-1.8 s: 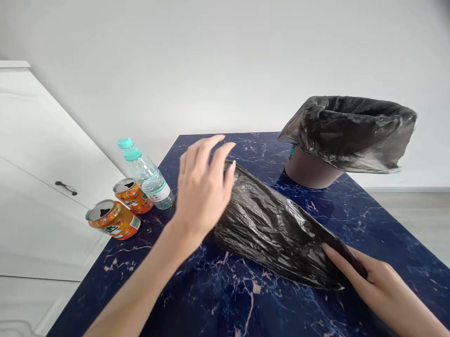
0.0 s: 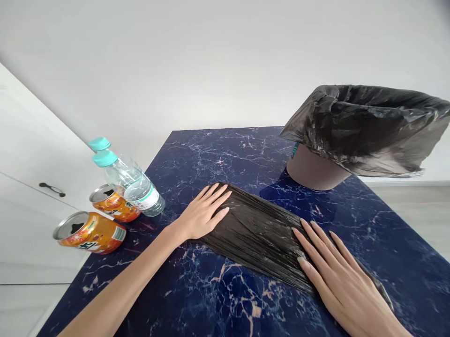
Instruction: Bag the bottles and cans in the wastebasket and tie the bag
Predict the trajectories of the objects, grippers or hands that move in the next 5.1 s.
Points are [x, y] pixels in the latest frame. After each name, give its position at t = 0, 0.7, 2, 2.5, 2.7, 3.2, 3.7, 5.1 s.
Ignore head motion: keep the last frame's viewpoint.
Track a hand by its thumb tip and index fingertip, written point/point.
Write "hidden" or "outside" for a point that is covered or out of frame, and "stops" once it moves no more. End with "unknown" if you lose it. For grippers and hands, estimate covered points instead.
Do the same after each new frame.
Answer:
flat black plastic bag: [271, 239] [276, 243] [298, 250] [331, 256] [364, 257] [358, 248] [349, 259] [387, 237]
left hand: [229, 212]/[233, 192] [208, 246]/[216, 242] [252, 261]/[260, 233] unknown
right hand: [302, 266]/[297, 230] [304, 273]/[295, 239] [306, 301]/[294, 291] [407, 263]/[339, 234] outside/[382, 235] [343, 277]/[333, 234] [298, 257]/[302, 223] [349, 239]/[342, 211]

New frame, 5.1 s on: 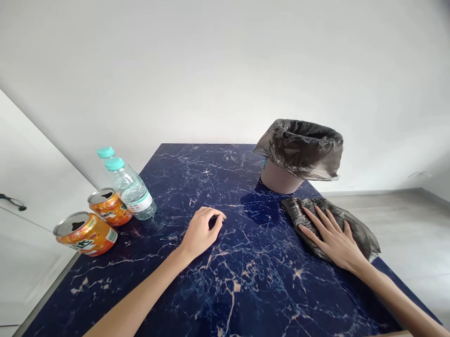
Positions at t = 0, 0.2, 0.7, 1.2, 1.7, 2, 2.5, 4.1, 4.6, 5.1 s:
flat black plastic bag: [330, 227] [329, 226] [334, 236] stops
mauve wastebasket: [283, 176] [283, 176] [283, 176] [283, 176] [283, 176] [283, 176] [283, 174] [216, 263] [221, 266] [225, 269]
black bin liner bag: [302, 149] [302, 149] [302, 149] [302, 149] [302, 149] [302, 149] [296, 155] [216, 256] [226, 259] [236, 262]
left hand: [222, 216]/[225, 221] [222, 216]/[226, 221] [221, 217]/[225, 221] [216, 210]/[216, 203] [212, 208]/[201, 191] stops
right hand: [308, 232]/[302, 211] [310, 228]/[307, 207] [336, 203]/[332, 176] [306, 150]/[307, 111] [273, 159]/[266, 127] [275, 144]/[280, 112] [277, 144]/[285, 141] [236, 260]/[261, 235] [282, 281]/[288, 256] [285, 259]/[281, 240]

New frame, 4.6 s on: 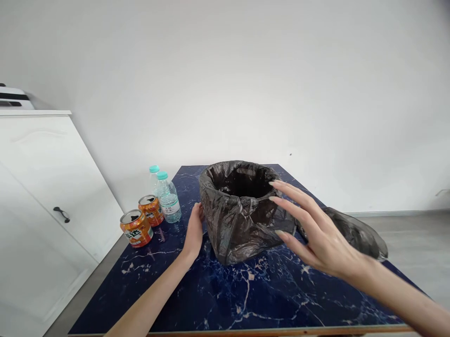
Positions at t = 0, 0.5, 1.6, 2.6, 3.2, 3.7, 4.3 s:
clear bottle with teal cap: [169, 199] [169, 199] [230, 176] [223, 195] stops
clear bottle with teal cap: [156, 188] [156, 188] [156, 188] [159, 188] [173, 133] [247, 167] hidden
right hand: [279, 234]/[273, 200] [291, 247]/[289, 236] [281, 254]/[275, 250] stops

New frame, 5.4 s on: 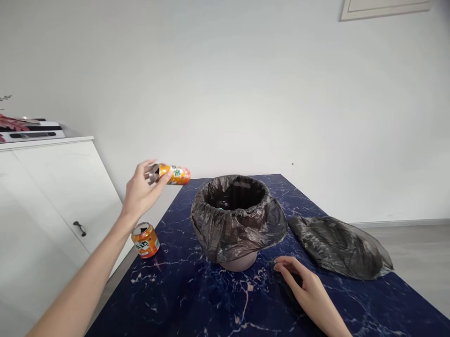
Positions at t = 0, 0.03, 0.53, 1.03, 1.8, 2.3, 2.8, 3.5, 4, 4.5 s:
orange soda can: [171, 174] [175, 170] [222, 206] [222, 206] [222, 206] hidden hidden hidden hidden hidden
orange soda can: [146, 241] [146, 241] [146, 241] [147, 241] [206, 173] [234, 205] stops
left hand: [172, 175]/[157, 163] [174, 171]/[159, 158] [220, 181]/[211, 164] [164, 232]/[154, 218] [206, 173]/[196, 154] [195, 173]/[200, 171] unknown
right hand: [279, 267]/[276, 264] [279, 267]/[276, 264] [279, 267]/[275, 264] [279, 266]/[275, 264] [278, 267]/[274, 264] [279, 266]/[274, 264] [278, 266]/[275, 263] [274, 238]/[267, 243] [286, 201]/[268, 210] [274, 204]/[279, 218]

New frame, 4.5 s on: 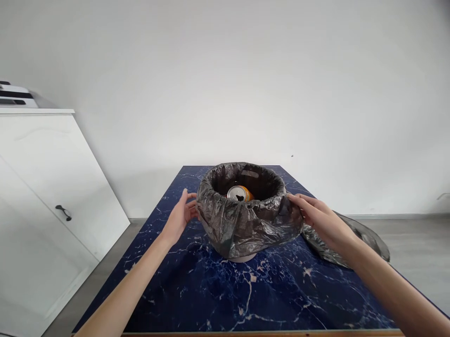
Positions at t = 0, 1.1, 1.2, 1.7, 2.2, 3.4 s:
black bin liner bag: [246, 213] [253, 178] [253, 178] [249, 178] [250, 174] [252, 184]
left hand: [192, 190]/[202, 200] [182, 159]/[162, 146] [182, 158]/[163, 145] [204, 151]/[201, 151] [198, 146]/[188, 129] [200, 198]/[205, 172]
right hand: [287, 194]/[289, 209] [356, 169]/[362, 186] [352, 170]/[358, 186] [294, 164]/[289, 162] [316, 157]/[326, 145] [321, 213]/[309, 206]

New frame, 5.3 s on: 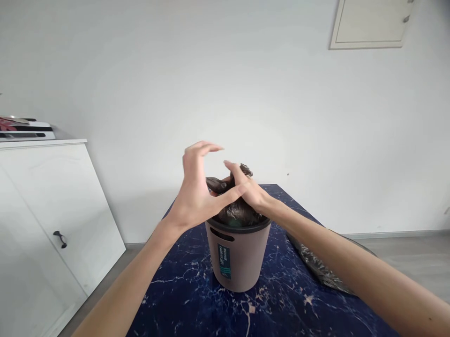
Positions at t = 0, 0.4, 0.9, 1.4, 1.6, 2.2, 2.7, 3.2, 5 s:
black bin liner bag: [237, 206] [241, 204] [238, 207] [238, 205] [237, 206] [233, 205] [236, 206] [234, 206] [305, 144]
left hand: [244, 190]/[226, 160] [236, 203]/[230, 195] [227, 195]/[231, 198] [235, 180]/[240, 192] [237, 174]/[241, 191] [231, 176]/[227, 186] [210, 181]/[205, 189] [195, 181]/[200, 185] [199, 234]/[197, 231]
right hand: [222, 169]/[217, 185] [224, 165]/[232, 193] [240, 193]/[236, 193] [254, 183]/[244, 181] [252, 185]/[243, 183] [247, 197]/[238, 187] [261, 207]/[258, 203] [233, 202]/[240, 197] [332, 95]/[326, 108]

